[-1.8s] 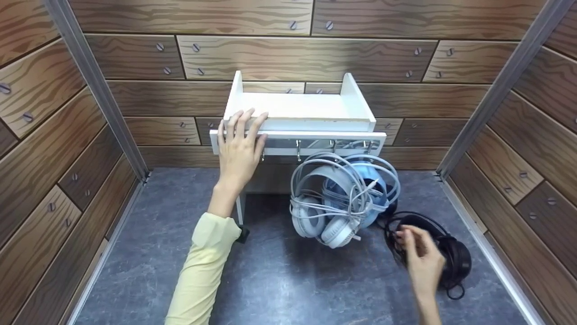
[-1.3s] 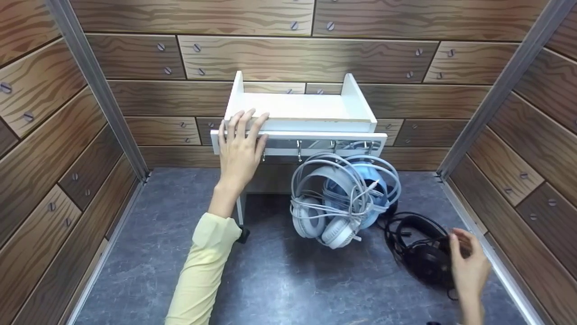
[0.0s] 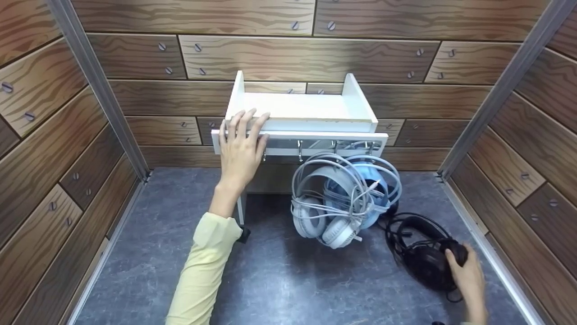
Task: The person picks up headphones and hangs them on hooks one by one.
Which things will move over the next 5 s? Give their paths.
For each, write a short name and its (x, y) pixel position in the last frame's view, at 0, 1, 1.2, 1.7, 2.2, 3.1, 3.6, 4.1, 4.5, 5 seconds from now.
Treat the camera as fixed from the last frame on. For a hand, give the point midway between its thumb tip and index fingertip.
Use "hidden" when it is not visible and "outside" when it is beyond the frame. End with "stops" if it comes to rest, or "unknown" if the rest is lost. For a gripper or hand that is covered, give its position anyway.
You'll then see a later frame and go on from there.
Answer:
black over-ear headphones: (426, 253) (422, 261) (420, 262) (420, 262) (421, 263) (419, 267) (419, 268) (427, 269) (436, 266) (443, 259)
right hand: (462, 248) (456, 263) (455, 264) (460, 263) (452, 268) (441, 283) (444, 285) (451, 286) (458, 285) (463, 281)

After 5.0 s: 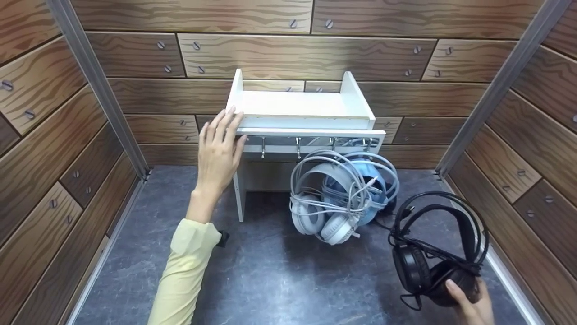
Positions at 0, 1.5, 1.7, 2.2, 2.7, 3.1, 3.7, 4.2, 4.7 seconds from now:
black over-ear headphones: (439, 254) (418, 242) (408, 239) (382, 235) (363, 228) (345, 226) (324, 224) (304, 220) (286, 214)
left hand: (255, 131) (246, 144) unknown
right hand: (460, 276) (442, 268) (432, 264) (408, 258) (391, 251) (373, 249) (355, 244) (337, 238) (320, 230)

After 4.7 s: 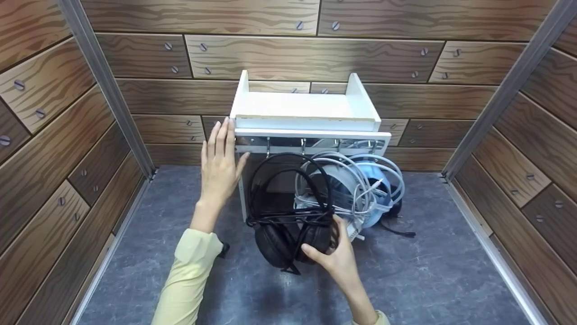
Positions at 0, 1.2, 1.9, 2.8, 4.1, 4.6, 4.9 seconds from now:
black over-ear headphones: (290, 216) (279, 207) (272, 205) (270, 203) (268, 198) stops
right hand: (324, 232) (304, 229) (292, 231) (288, 228) (317, 233) (373, 221) (395, 219)

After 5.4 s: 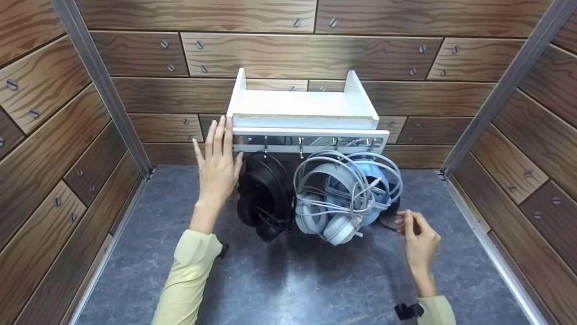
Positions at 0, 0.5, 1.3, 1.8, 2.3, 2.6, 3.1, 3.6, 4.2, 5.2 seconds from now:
black headset with blue logo and microphone: (389, 209) (389, 209) (387, 208) (387, 211) (386, 216) (385, 218) (385, 223) (385, 228) (385, 234) (387, 242)
right hand: (408, 216) (406, 203) (395, 195) (396, 197) (398, 201) (399, 203) (402, 210) (404, 217) (407, 229) (410, 234)

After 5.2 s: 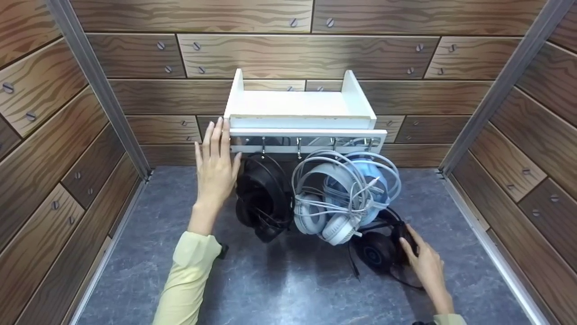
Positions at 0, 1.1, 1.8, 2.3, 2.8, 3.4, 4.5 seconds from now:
black headset with blue logo and microphone: (386, 242) (388, 244) (403, 247) (421, 245) (431, 245) (431, 243) (402, 235)
right hand: (409, 234) (411, 250) (431, 261) (442, 263) (452, 270) (452, 271) (429, 262)

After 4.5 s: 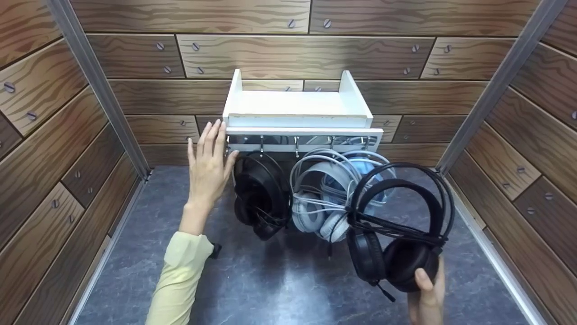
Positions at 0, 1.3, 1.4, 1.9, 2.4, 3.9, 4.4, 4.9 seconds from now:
black headset with blue logo and microphone: (398, 232) (307, 221) (300, 219) (274, 215) (255, 207) (233, 205) (228, 202) (228, 202)
right hand: (424, 258) (342, 241) (338, 240) (311, 234) (289, 226) (256, 223) (254, 223) (273, 234)

